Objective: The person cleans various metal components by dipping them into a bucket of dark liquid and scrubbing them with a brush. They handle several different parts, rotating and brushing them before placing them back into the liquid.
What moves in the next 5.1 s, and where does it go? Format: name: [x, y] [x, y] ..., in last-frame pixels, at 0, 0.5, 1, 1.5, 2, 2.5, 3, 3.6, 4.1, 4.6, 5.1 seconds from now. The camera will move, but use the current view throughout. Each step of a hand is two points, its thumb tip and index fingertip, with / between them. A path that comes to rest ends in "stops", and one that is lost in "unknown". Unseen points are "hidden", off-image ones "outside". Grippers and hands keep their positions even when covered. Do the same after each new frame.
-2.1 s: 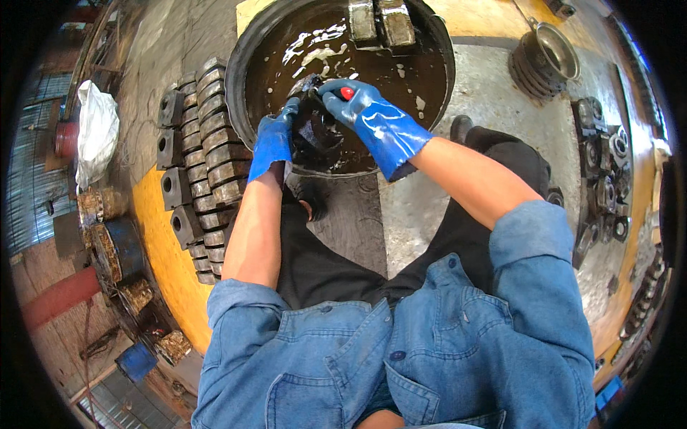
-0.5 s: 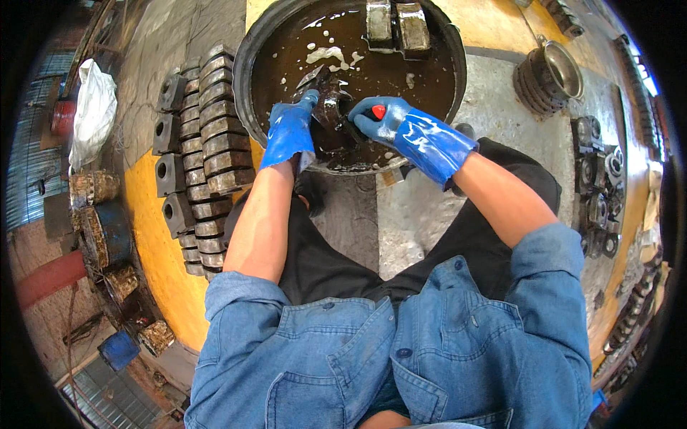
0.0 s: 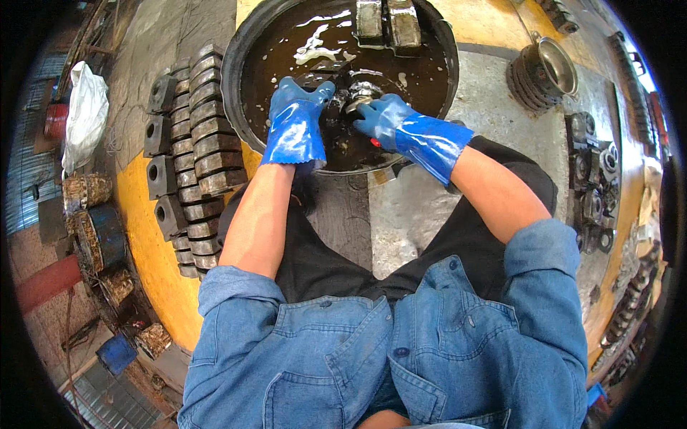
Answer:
dark metal bearing block: [335, 105] [340, 97] [321, 99] [311, 99] [315, 100] [321, 98] [321, 99] [317, 98] [322, 97] stops
paintbrush with red-tipped black handle: [363, 116] [358, 104] [367, 108] [356, 95] [345, 103] [350, 118] [350, 109] [368, 95] [362, 97] [343, 117] [356, 80]
left hand: [329, 88]/[298, 88] [326, 81]/[299, 81] [302, 81]/[288, 95] [289, 83]/[282, 108] [300, 83]/[283, 89] [312, 80]/[287, 81] [311, 82]/[285, 83] [307, 82]/[286, 86] [312, 80]/[290, 83] stops
right hand: [375, 132]/[359, 125] [359, 115]/[355, 107] [381, 88]/[372, 98] [379, 80]/[368, 86] [347, 89]/[345, 94] [360, 138]/[349, 131] [357, 123]/[342, 112] [380, 77]/[372, 86] [365, 80]/[357, 87] [349, 124]/[345, 117] [343, 87]/[343, 80]

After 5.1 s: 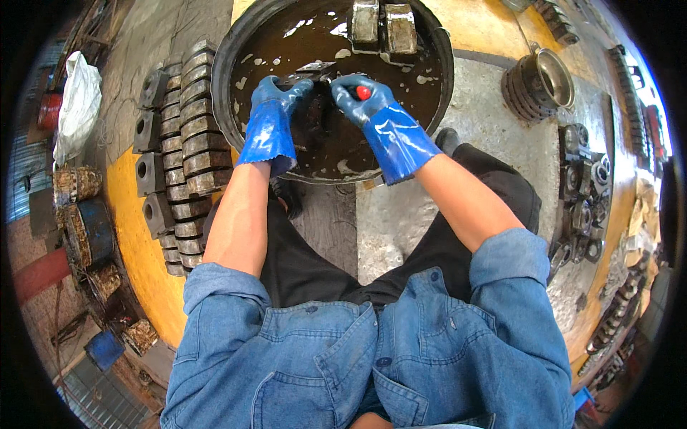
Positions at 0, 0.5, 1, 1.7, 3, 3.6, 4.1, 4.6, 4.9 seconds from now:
dark metal bearing block: [312, 105] [307, 105] [310, 106] [308, 104] [308, 107] [300, 110] [281, 105] [284, 112] [280, 99]
paintbrush with red-tipped black handle: [343, 88] [335, 154] [342, 111] [346, 91] [332, 87] [334, 77] [317, 111] [311, 106] [317, 106]
left hand: [302, 89]/[275, 85] [294, 86]/[280, 91] [299, 85]/[279, 88] [291, 89]/[272, 97] [293, 129]/[293, 83] [274, 127]/[274, 83] [257, 83]/[255, 76] [283, 92]/[269, 83] [297, 90]/[265, 84]
right hand: [330, 95]/[330, 88] [340, 164]/[335, 154] [350, 124]/[337, 114] [348, 80]/[345, 88] [333, 79]/[335, 82] [329, 83]/[326, 72] [309, 105]/[306, 94] [308, 111]/[305, 97] [312, 113]/[308, 101]

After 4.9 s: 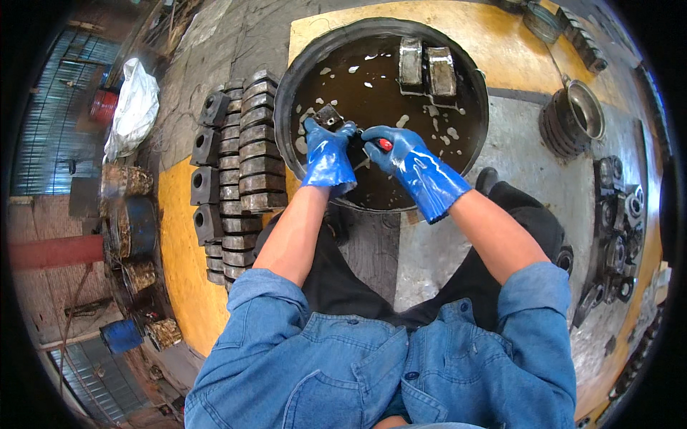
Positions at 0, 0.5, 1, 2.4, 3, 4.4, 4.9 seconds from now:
dark metal bearing block: [339, 131] [345, 132] [341, 125] [333, 129] [331, 127] [321, 134] [320, 128]
paintbrush with red-tipped black handle: [371, 140] [405, 143] [382, 100] [373, 115] [355, 162] [344, 134] [370, 126]
left hand: [355, 124]/[326, 116] [354, 139]/[327, 111] [345, 153]/[320, 131] [336, 132]/[318, 125] [331, 126]/[315, 119] [312, 118]/[311, 120] [317, 120]/[303, 117]
right hand: [367, 146]/[364, 135] [401, 151]/[405, 145] [374, 99]/[371, 93] [373, 109]/[368, 111] [356, 160]/[354, 154] [345, 135]/[341, 129] [363, 128]/[361, 125]

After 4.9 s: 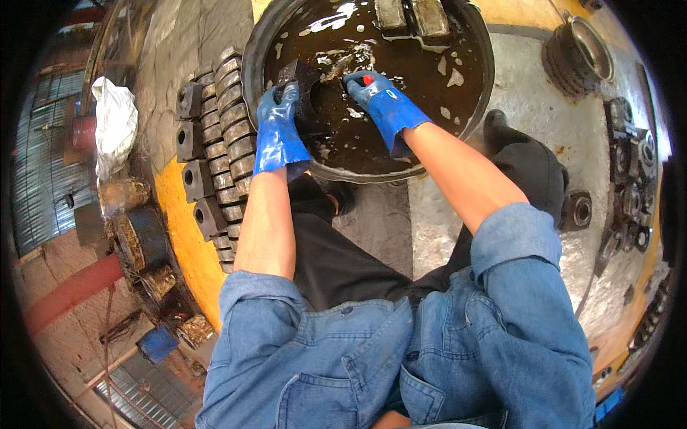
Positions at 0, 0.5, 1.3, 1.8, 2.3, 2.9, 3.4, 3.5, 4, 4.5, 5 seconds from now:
dark metal bearing block: [298, 94] [307, 86] [323, 86] [360, 103] [328, 113] [333, 114] [333, 125] [340, 119] [329, 110] [323, 107] [332, 106]
paintbrush with red-tipped black handle: [354, 82] [339, 107] [377, 122] [399, 118] [356, 130] [348, 107] [354, 99] [361, 94] [348, 97] [349, 128] [347, 118]
left hand: [293, 87]/[277, 86] [310, 91]/[283, 81] [335, 111]/[303, 94] [364, 123]/[335, 93] [317, 107]/[327, 103] [309, 105]/[312, 103] [308, 103]/[308, 108] [323, 89]/[322, 98] [315, 100]/[315, 99] [310, 100]/[303, 97] [320, 99]/[322, 101]
right hand: [346, 85]/[345, 82] [336, 116]/[325, 109] [390, 130]/[377, 122] [419, 137]/[398, 125] [377, 146]/[359, 142] [352, 116]/[353, 110] [354, 90]/[351, 95] [367, 84]/[362, 86] [348, 106]/[341, 109] [370, 137]/[362, 133] [357, 129]/[348, 123]

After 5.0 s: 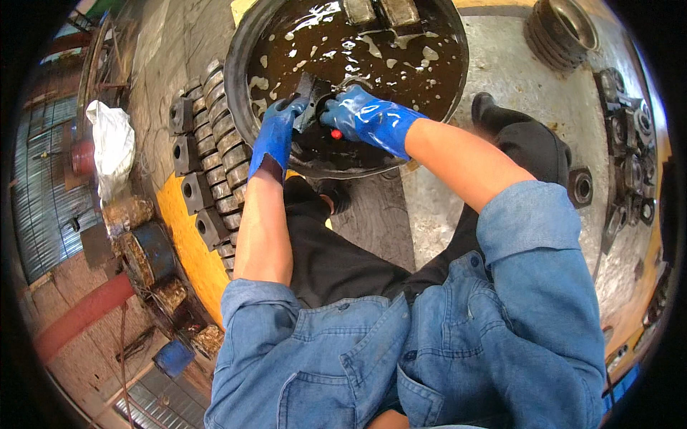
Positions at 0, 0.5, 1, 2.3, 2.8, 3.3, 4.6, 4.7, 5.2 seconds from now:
dark metal bearing block: [315, 105] [322, 100] [309, 125] [320, 101] [327, 94] [326, 97] [345, 93] [345, 95] [342, 103]
paintbrush with red-tipped black handle: [331, 116] [354, 95] [326, 109] [334, 114] [360, 88] [338, 103] [366, 48] [364, 49] [340, 66]
left hand: [301, 100]/[304, 101] [302, 95]/[301, 95] [290, 104]/[297, 110] [314, 99]/[297, 96] [318, 95]/[288, 90] [328, 97]/[285, 84] [352, 120]/[318, 76] [351, 121]/[317, 78] [344, 129]/[306, 84]
right hand: [341, 125]/[332, 120] [345, 103]/[344, 102] [329, 112]/[324, 101] [346, 122]/[332, 116] [345, 108]/[340, 108] [337, 119]/[337, 116] [352, 48]/[363, 48] [346, 50]/[359, 51] [322, 70]/[334, 66]

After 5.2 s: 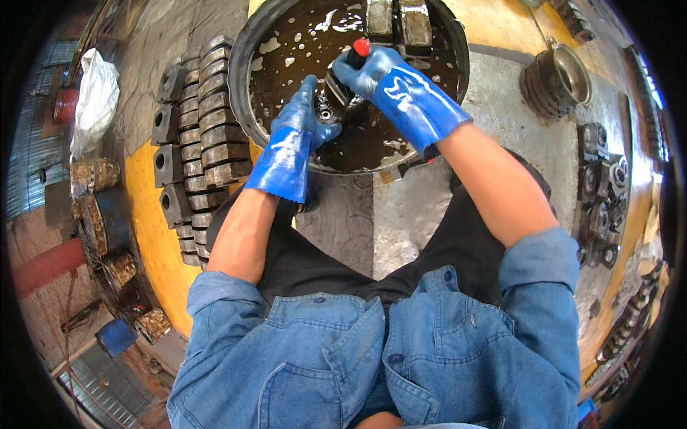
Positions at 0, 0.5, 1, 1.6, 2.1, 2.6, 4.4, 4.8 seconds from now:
paintbrush with red-tipped black handle: [348, 69] [335, 60] [338, 71] [344, 60] [346, 78] [394, 78] [418, 12] [418, 12]
left hand: [334, 130]/[308, 80] [336, 126]/[302, 79] [330, 125]/[297, 78] [330, 131]/[303, 79] [331, 130]/[309, 81] [331, 131]/[308, 86] [329, 135]/[314, 92] [329, 131]/[320, 96]
right hand: [332, 69]/[342, 68] [320, 58]/[331, 59] [324, 71]/[333, 72] [329, 59]/[340, 60] [339, 71]/[352, 69] [381, 81]/[388, 80] [479, 23]/[492, 22] [456, 28]/[455, 35]

